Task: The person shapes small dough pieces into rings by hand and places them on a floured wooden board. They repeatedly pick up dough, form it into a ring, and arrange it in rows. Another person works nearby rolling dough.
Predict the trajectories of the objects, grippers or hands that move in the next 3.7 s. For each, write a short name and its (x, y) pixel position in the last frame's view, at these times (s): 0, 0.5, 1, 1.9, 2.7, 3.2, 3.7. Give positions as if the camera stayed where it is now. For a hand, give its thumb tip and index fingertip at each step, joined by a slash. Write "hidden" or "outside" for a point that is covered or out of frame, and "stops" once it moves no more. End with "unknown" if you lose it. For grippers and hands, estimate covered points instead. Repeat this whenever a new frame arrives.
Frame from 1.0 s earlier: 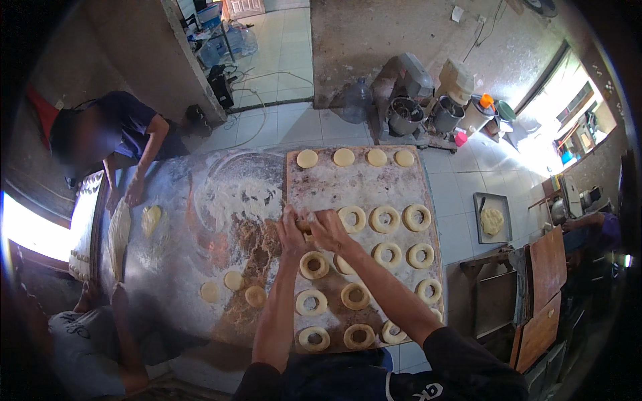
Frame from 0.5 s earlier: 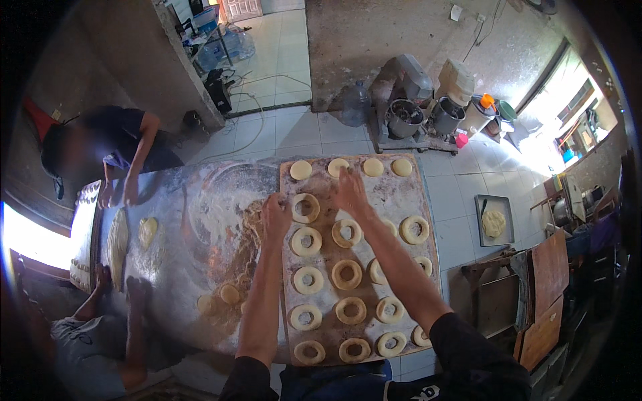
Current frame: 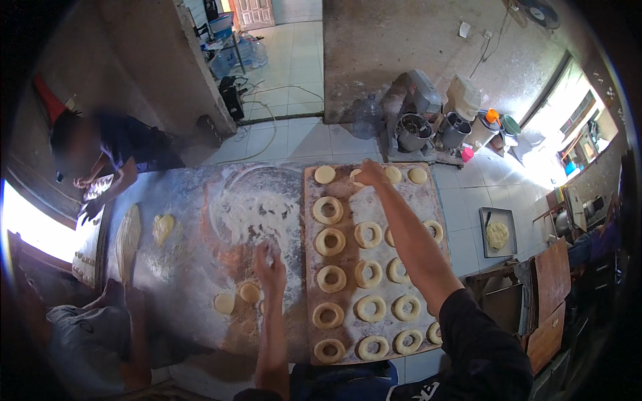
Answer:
small round dough piece: (357, 177) (273, 222) (241, 280) (237, 301) (288, 296) (328, 270) (363, 232)
left hand: (274, 248)/(268, 243) (220, 323)/(219, 319) (247, 281)/(248, 270) (237, 302)/(236, 286) (271, 269)/(284, 279) (303, 245)/(319, 243) (326, 217)/(334, 212)
right hand: (356, 178)/(363, 171) (279, 218)/(283, 207) (259, 278)/(257, 261) (264, 275)/(263, 288) (297, 278)/(300, 289) (333, 271)/(334, 259) (364, 223)/(369, 229)

